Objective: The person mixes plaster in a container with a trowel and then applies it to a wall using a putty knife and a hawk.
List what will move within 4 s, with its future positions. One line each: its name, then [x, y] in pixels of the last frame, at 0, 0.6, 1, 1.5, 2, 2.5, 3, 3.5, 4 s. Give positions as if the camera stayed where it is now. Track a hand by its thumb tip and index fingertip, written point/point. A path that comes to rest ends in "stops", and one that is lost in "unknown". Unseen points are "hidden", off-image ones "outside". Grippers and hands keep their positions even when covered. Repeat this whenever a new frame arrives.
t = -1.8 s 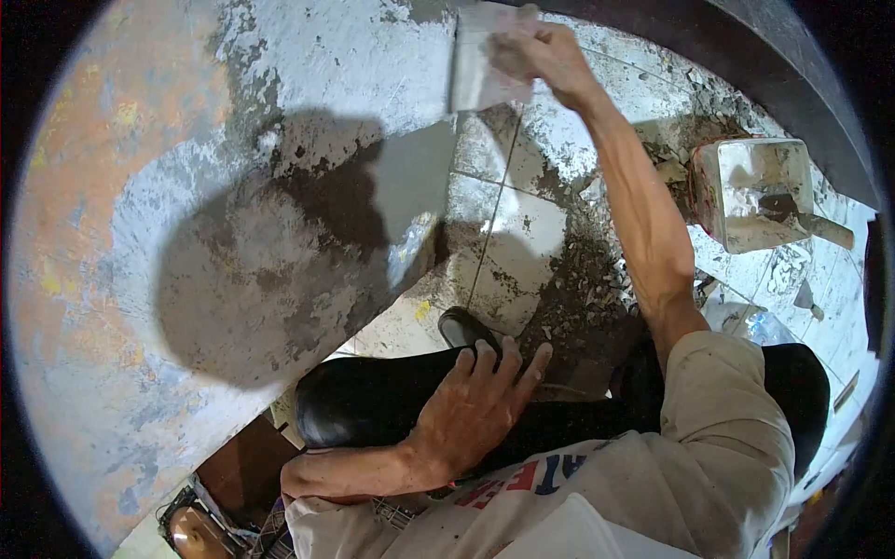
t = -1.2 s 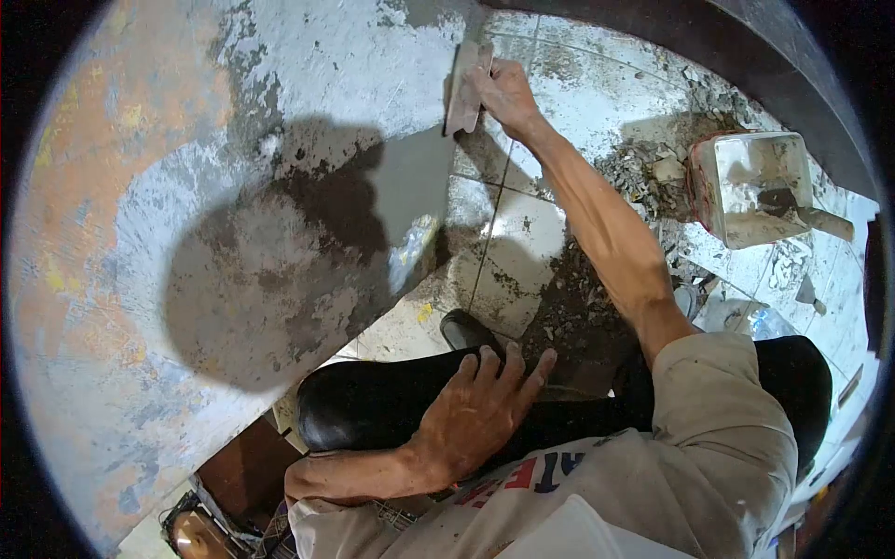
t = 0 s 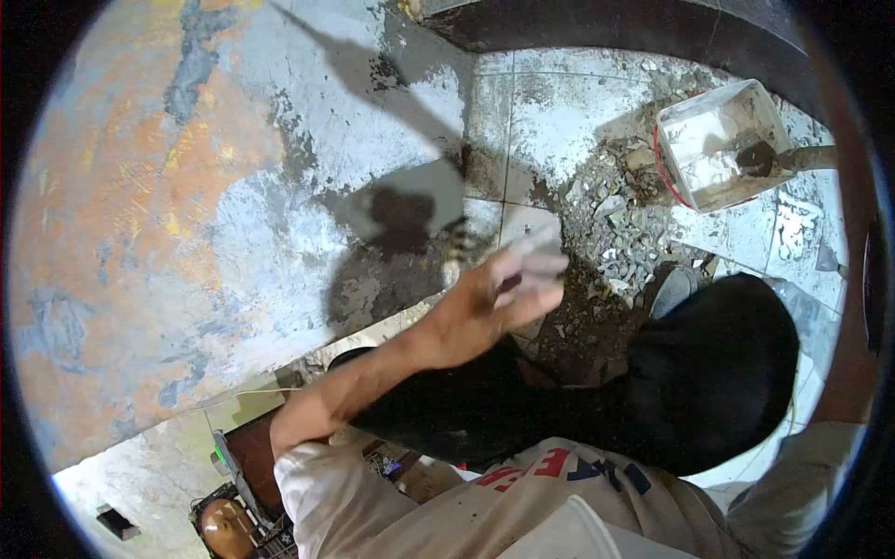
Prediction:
wide pink-stained plastic scraper: hidden [612, 106] [587, 126] [674, 159] [668, 157] [675, 163] [675, 168] [648, 158] [736, 170]
metal trowel with wooden handle: [783, 161] [783, 161] [783, 161] [783, 161] [783, 161] [763, 160] [763, 167] [807, 184] [841, 190]
left hand: [567, 283]/[557, 213] [587, 138]/[587, 127] [543, 122]/[548, 114] [645, 168]/[648, 161] [637, 164]/[645, 164] [636, 159]/[656, 157] [628, 153]/[649, 150] [609, 137]/[597, 133] [680, 115]/[691, 114]
right hand: outside [640, 142]/[629, 135] [793, 165]/[788, 138] [810, 181]/[803, 148] [798, 189]/[784, 147] [773, 175]/[776, 151] [772, 177]/[780, 163] [823, 199]/[823, 184] [837, 224]/[847, 192]

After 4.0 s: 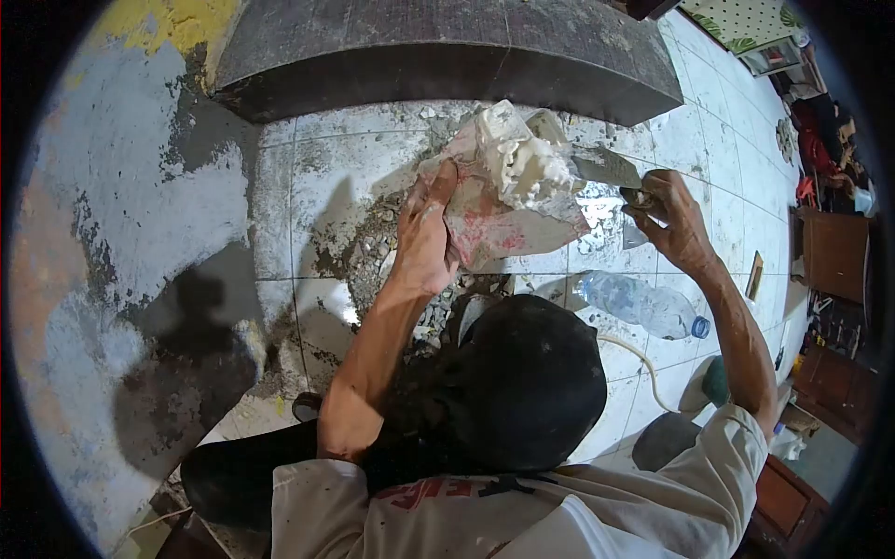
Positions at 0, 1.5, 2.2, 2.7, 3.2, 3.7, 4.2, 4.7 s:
wide pink-stained plastic scraper: [510, 203] [497, 181] [372, 134] [281, 142] [250, 147] [201, 152] [163, 155] [204, 103]
metal trowel with wooden handle: [636, 182] [561, 157] stops
left hand: [446, 167]/[461, 160] [447, 195]/[451, 178] [368, 188]/[374, 170] [319, 373]/[315, 336] [280, 442]/[276, 395] [254, 448]/[243, 406] [266, 446]/[259, 397] [149, 457]/[112, 428]
right hand: [635, 212]/[644, 183] [603, 211]/[602, 186] [413, 180]/[405, 161] [307, 127]/[301, 129] [255, 126]/[254, 132] [202, 122]/[203, 133] [161, 121]/[165, 132] [223, 52]/[218, 67]

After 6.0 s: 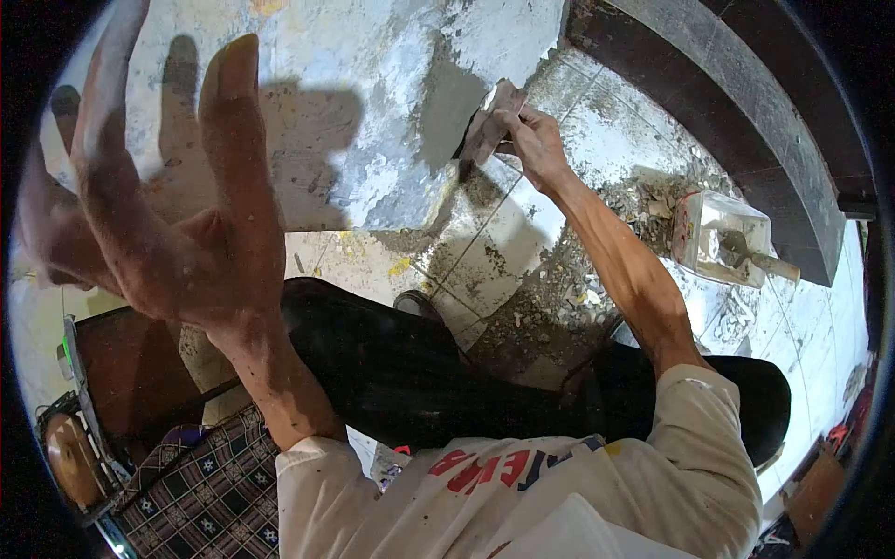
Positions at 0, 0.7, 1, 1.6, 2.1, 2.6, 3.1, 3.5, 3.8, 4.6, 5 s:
wide pink-stained plastic scraper: [492, 122] [465, 101] [458, 99] [549, 133] [520, 127] [509, 99] [600, 75] [561, 74] [553, 60] [623, 29] [576, 8]
left hand: [213, 62]/[171, 21] [254, 47]/outside unknown
right hand: [501, 113]/[487, 117] [462, 102]/[453, 111] [455, 113]/[443, 135] [567, 126]/[560, 126] [525, 122]/[518, 121] [514, 96]/[505, 93] [617, 67]/[608, 67] [575, 65]/[571, 69] [561, 47]/[556, 48] [637, 40]/[627, 35] [567, 33]/[575, 17]

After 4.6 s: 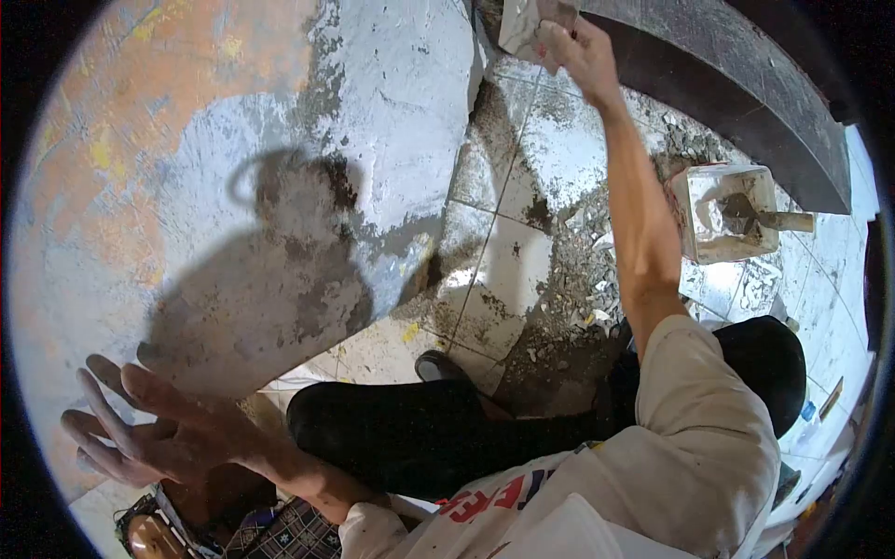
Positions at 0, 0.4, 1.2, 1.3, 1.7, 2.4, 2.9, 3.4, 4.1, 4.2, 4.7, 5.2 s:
wide pink-stained plastic scraper: [531, 25] [476, 22] [497, 76] [493, 67] [481, 21] outside outside outside outside outside outside outside
left hand: [113, 364]/[91, 361] [130, 371]/[93, 364] [120, 366]/[102, 357] [120, 369]/[102, 362] [120, 366]/[96, 357] [121, 372]/[97, 359] [120, 375]/[97, 362] [132, 378]/[110, 364] [113, 370]/[103, 356] [115, 370]/[101, 357] [123, 375]/[101, 358] [123, 381]/[102, 359]
right hand: [550, 33]/[540, 30] [479, 54]/[480, 33] [504, 54]/[499, 67] [498, 43]/[492, 54] outside/[499, 9] outside outside outside outside outside outside outside

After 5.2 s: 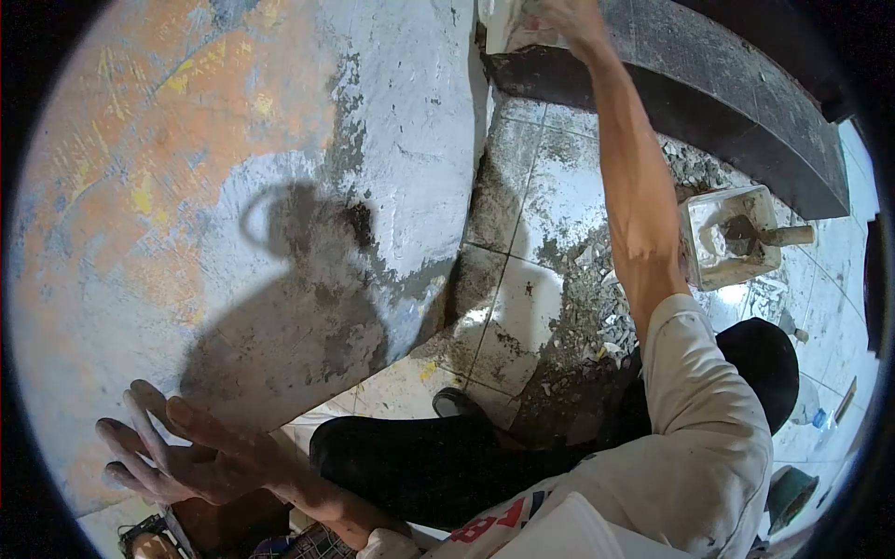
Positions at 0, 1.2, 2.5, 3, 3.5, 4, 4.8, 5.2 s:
wide pink-stained plastic scraper: [515, 24] outside outside [535, 2] [484, 22] [434, 19] [518, 13] [474, 27]
right hand: outside/[532, 4] [469, 17]/[469, 5] outside outside/[543, 0] [509, 3]/[505, 15] [448, 47]/[453, 47] [513, 6]/[509, 6] [505, 11]/[500, 11]

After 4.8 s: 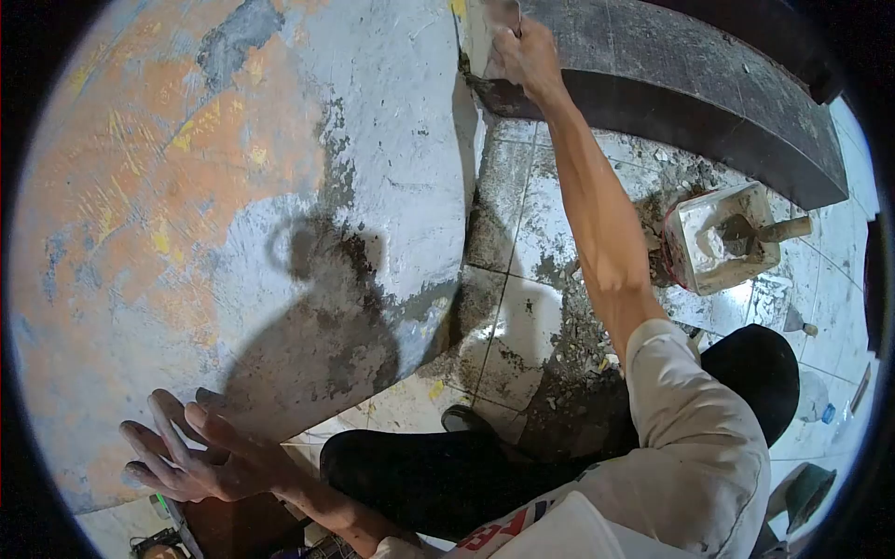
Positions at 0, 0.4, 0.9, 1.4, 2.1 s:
wide pink-stained plastic scraper: [492, 38] [446, 60] [459, 103] [342, 186] [420, 106]
right hand: [486, 32]/[484, 32] [471, 42]/[469, 41] [481, 95]/[471, 92] [413, 207]/[363, 200] [471, 145]/[440, 123]

